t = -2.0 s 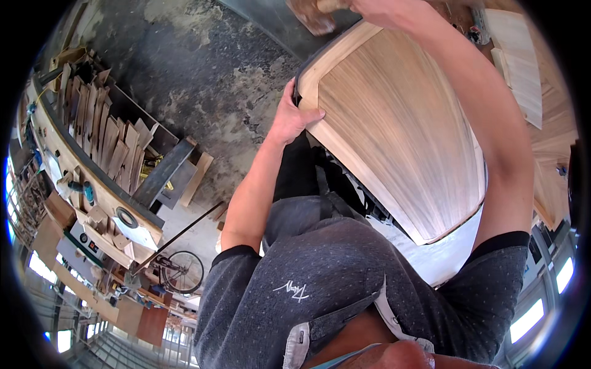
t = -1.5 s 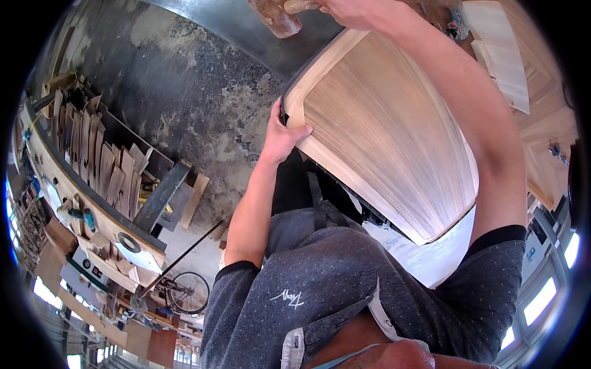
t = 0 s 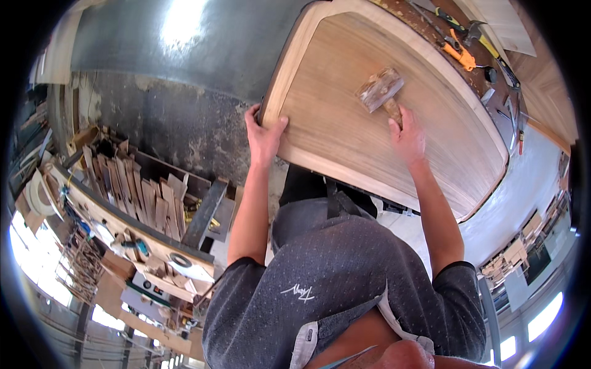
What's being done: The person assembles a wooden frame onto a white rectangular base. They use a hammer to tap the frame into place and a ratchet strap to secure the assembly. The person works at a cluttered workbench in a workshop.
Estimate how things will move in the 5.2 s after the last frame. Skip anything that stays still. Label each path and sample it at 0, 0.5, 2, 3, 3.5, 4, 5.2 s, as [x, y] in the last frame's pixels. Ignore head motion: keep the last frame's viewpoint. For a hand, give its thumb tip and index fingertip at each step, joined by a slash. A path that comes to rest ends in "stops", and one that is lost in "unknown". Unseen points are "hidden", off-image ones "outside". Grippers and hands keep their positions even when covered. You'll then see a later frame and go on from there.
wooden-handled mallet: [389, 101] [386, 106] [374, 115] [422, 176] [424, 223] [418, 225] [448, 218]
right hand: [392, 121]/[398, 105] [391, 121]/[398, 106] [386, 127]/[393, 110] [434, 204]/[440, 196] [432, 233]/[433, 230] [427, 231]/[427, 228] [452, 224]/[455, 221]

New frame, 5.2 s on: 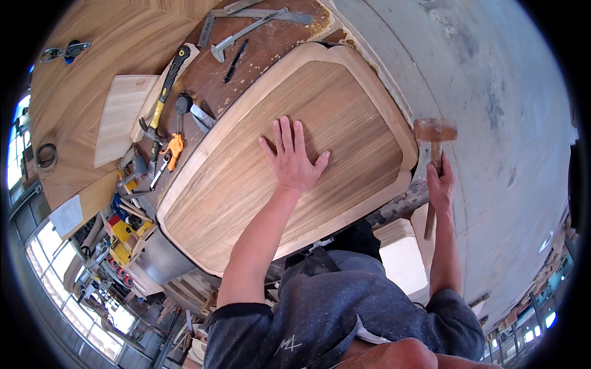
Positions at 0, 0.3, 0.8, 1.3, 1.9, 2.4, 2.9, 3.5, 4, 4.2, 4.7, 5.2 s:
wooden-handled mallet: [436, 152] [409, 117] [398, 116] [397, 111] [397, 105] [253, 30] [267, 12] stops
wood-framed panel with rounded corners: [286, 166] [286, 166] [286, 166] [286, 166] [286, 166] [286, 166] [286, 166] [286, 166] [291, 174] [304, 173] [273, 199] [273, 199]
left hand: [324, 155]/[296, 123] [325, 156]/[297, 123] [327, 158]/[298, 124] [327, 155]/[299, 123] [330, 150]/[302, 121] [324, 152]/[297, 124] [326, 151]/[299, 124] [319, 154]/[285, 146] [370, 191]/[369, 196] [370, 189]/[369, 195] [450, 183]/[444, 186] [460, 181]/[456, 183]
right hand: [429, 167]/[438, 152] [406, 138]/[415, 119] [395, 134]/[407, 113] [395, 129]/[406, 109] [395, 122]/[405, 102] [274, 32]/[264, 22] [308, 45]/[294, 45] [307, 52]/[289, 51] [308, 62]/[286, 49] [301, 58]/[280, 46] [303, 61]/[284, 46] [303, 64]/[284, 51]

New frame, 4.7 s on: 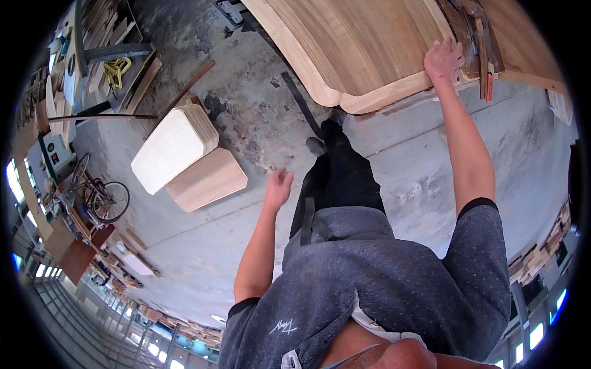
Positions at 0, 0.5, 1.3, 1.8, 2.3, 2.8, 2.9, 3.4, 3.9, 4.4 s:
left hand: [292, 175]/[283, 170] [290, 189]/[283, 186] [294, 190]/[287, 189] [325, 148]/[315, 142] [293, 219]/[290, 219] [284, 254]/[289, 250] [288, 260]/[292, 253] [334, 260]/[331, 254] [334, 279]/[335, 270] [314, 298]/[316, 291]
right hand: [436, 43]/[449, 37] [435, 41]/[446, 35] [434, 42]/[446, 37] [431, 44]/[444, 38] [423, 110]/[426, 98] [382, 185]/[384, 186] [378, 181]/[380, 181] [390, 172]/[390, 169] [376, 230]/[371, 221] [328, 255]/[324, 256]

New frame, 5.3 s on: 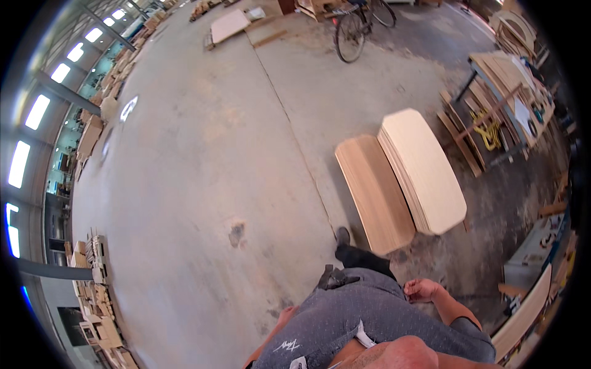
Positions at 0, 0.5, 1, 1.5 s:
left hand: [296, 305]/[299, 309] [278, 257]/[277, 260] [265, 165]/[265, 169] [314, 139]/[312, 142]
right hand: [406, 290]/[406, 292] [384, 224]/[385, 228] [358, 217]/[355, 223] [371, 196]/[369, 198]

